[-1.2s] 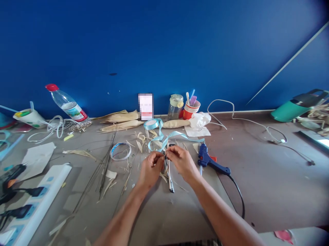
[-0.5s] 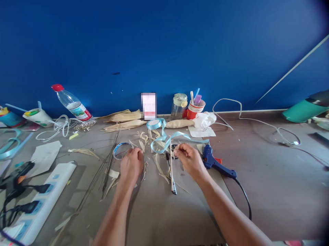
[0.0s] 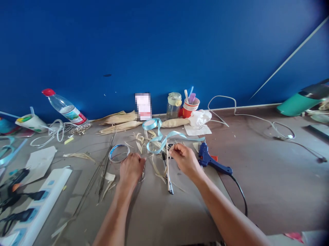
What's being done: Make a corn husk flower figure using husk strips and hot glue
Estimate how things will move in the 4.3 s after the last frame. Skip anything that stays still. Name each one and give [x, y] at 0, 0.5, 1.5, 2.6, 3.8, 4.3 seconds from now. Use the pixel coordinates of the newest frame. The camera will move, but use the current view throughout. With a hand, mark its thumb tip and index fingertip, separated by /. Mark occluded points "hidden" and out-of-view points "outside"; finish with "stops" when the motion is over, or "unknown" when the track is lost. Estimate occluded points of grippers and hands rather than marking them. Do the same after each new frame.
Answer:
small corn husk flower bundle: [143, 166] [143, 166] hidden hidden [153, 151] [149, 152]
long narrow corn husk strip: [168, 163] [168, 162] [171, 162] [169, 164] [174, 171] [170, 166]
left hand: [142, 158]/[140, 162] [143, 159]/[142, 163] [141, 171]/[141, 174] [139, 162]/[139, 164] [155, 157]/[156, 159] [147, 162]/[150, 163]
right hand: [171, 151]/[172, 155] [172, 150]/[174, 155] [174, 150]/[177, 154] [170, 153]/[171, 156] [176, 158]/[177, 160] [174, 153]/[174, 156]

